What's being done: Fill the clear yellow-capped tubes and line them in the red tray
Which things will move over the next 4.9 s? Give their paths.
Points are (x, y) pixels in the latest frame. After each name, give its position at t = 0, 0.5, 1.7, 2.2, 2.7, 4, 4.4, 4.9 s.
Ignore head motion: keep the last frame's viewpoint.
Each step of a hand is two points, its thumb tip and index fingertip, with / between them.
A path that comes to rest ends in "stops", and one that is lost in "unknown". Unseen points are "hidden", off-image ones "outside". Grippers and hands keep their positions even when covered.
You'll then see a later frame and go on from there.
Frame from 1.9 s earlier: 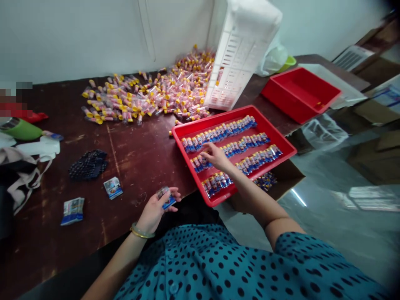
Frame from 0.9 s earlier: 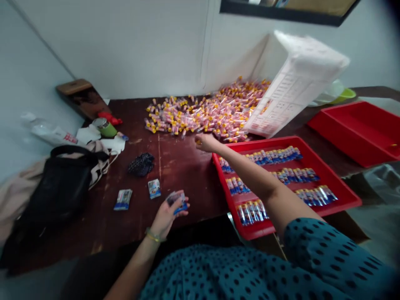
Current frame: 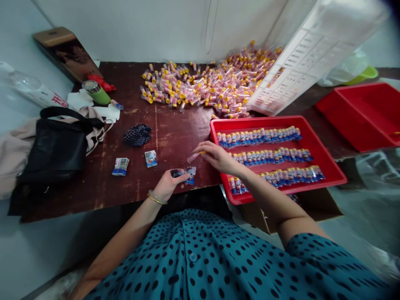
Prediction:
bunch of blue label sleeves: (184, 175) (184, 176) (204, 174) (194, 175) (184, 172) (200, 175) (206, 178) (210, 179)
clear yellow-capped tube: (196, 156) (199, 164) (210, 174) (230, 154) hidden hidden hidden hidden
clear yellow-capped tube: hidden (217, 116) (217, 116) (217, 116) (212, 114) (219, 162) (215, 171) (219, 175)
left hand: (192, 175)/(187, 178) (197, 179)/(192, 180) (212, 173)/(213, 171) (201, 170)/(202, 173) (190, 166)/(191, 169) (212, 180)/(202, 176) (217, 177)/(216, 174) (220, 178)/(222, 176)
right hand: (200, 156)/(196, 156) (206, 154)/(203, 152) (222, 168)/(220, 165) (227, 147)/(228, 143) (207, 111)/(209, 109) (227, 152)/(223, 147) (221, 165)/(220, 165) (222, 173)/(221, 171)

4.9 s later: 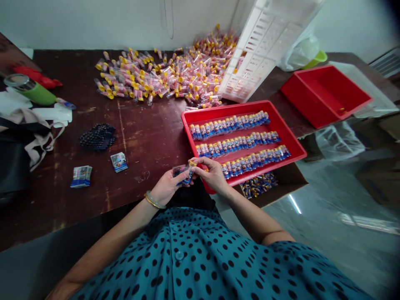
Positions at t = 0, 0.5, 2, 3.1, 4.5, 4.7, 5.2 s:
clear yellow-capped tube: (191, 170) (216, 146) hidden hidden hidden hidden hidden
left hand: (191, 172)/(194, 170) (188, 167)/(191, 166) (187, 170)/(185, 169) (190, 179)/(180, 177) (193, 174)/(194, 169) (192, 172)/(193, 166) (195, 174)/(195, 169)
right hand: (192, 168)/(193, 165) (215, 138)/(214, 138) (187, 163)/(191, 165) (202, 149)/(202, 147) (191, 181)/(192, 159) (190, 185)/(194, 153) (194, 170)/(194, 166)

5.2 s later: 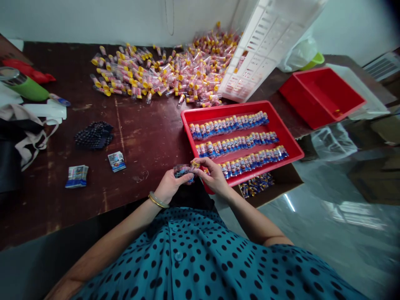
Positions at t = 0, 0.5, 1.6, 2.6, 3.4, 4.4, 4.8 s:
bunch of blue label sleeves: (182, 173) (183, 173) (150, 170) (170, 173) (180, 176) (181, 169) (171, 173)
clear yellow-capped tube: (181, 100) (181, 100) (172, 92) (187, 154) (187, 172) (208, 151) (214, 132)
left hand: (195, 175)/(195, 169) (195, 175)/(195, 170) (154, 162)/(159, 165) (181, 175)/(174, 177) (189, 175)/(192, 174) (191, 168)/(193, 165) (178, 169)/(181, 170)
right hand: (195, 171)/(194, 166) (195, 170)/(195, 165) (171, 98)/(174, 94) (198, 150)/(196, 144) (189, 173)/(190, 166) (211, 147)/(209, 149) (212, 131)/(213, 132)

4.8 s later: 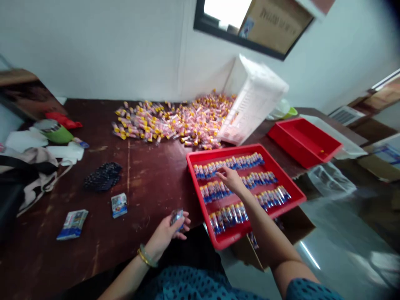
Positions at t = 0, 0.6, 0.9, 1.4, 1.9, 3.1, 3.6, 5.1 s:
bunch of blue label sleeves: (177, 220) (146, 213) (148, 211) (160, 216) (167, 220) (184, 225) (190, 222) (149, 212)
clear yellow-capped tube: hidden (179, 147) (161, 192) (179, 196) (183, 205) (192, 221) (197, 220) hidden
left hand: (187, 216)/(188, 215) (154, 206)/(157, 208) (157, 205)/(158, 203) (172, 216)/(168, 215) (183, 222)/(176, 221) (193, 221)/(196, 220) (201, 220)/(202, 217) (156, 206)/(158, 207)
right hand: (217, 172)/(217, 173) (178, 146)/(178, 143) (162, 194)/(160, 195) (182, 197)/(178, 192) (187, 196)/(183, 190) (195, 219)/(193, 213) (200, 219)/(199, 214) unknown

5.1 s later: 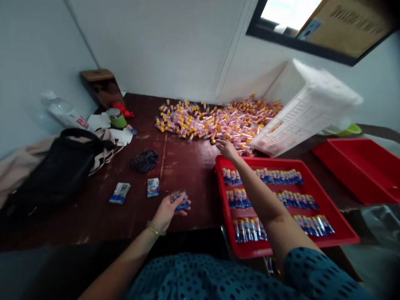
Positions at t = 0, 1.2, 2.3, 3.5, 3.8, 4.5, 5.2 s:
bunch of blue label sleeves: (180, 201) (195, 214) (200, 219) (214, 220) (215, 220) (222, 220) (221, 217)
clear yellow-capped tube: hidden (217, 206) (220, 212) (220, 220) (221, 220) (231, 216) (231, 213)
left hand: (187, 197)/(187, 199) (209, 220)/(203, 220) (213, 229)/(207, 227) (224, 219)/(225, 213) (226, 219)/(226, 214) (231, 221)/(231, 217) (233, 216)/(234, 213)

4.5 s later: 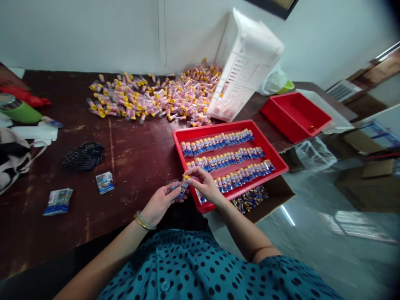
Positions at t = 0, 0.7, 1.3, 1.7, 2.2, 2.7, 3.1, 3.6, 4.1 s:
bunch of blue label sleeves: (177, 189) (174, 187) (173, 185) (179, 186) (168, 189) (139, 190) (140, 186) (150, 190) (158, 190)
clear yellow-capped tube: (185, 183) (184, 180) (183, 180) (187, 179) (213, 149) hidden hidden hidden hidden
clear yellow-capped tube: hidden hidden hidden hidden hidden (176, 119) (163, 148) (154, 177) (165, 176)
left hand: (184, 187)/(188, 184) (183, 183)/(187, 179) (183, 182)/(187, 180) (185, 183)/(189, 180) (174, 182)/(176, 185) (142, 185)/(147, 191) (140, 180)/(145, 188) (155, 191)/(153, 195) (163, 193)/(161, 195)
right hand: (187, 181)/(186, 174) (180, 201)/(189, 163) (179, 198)/(187, 163) (190, 181)/(189, 165) (209, 147)/(209, 141) (168, 115)/(170, 113) (160, 149)/(157, 147) (161, 175)/(155, 173) (170, 168)/(167, 163)

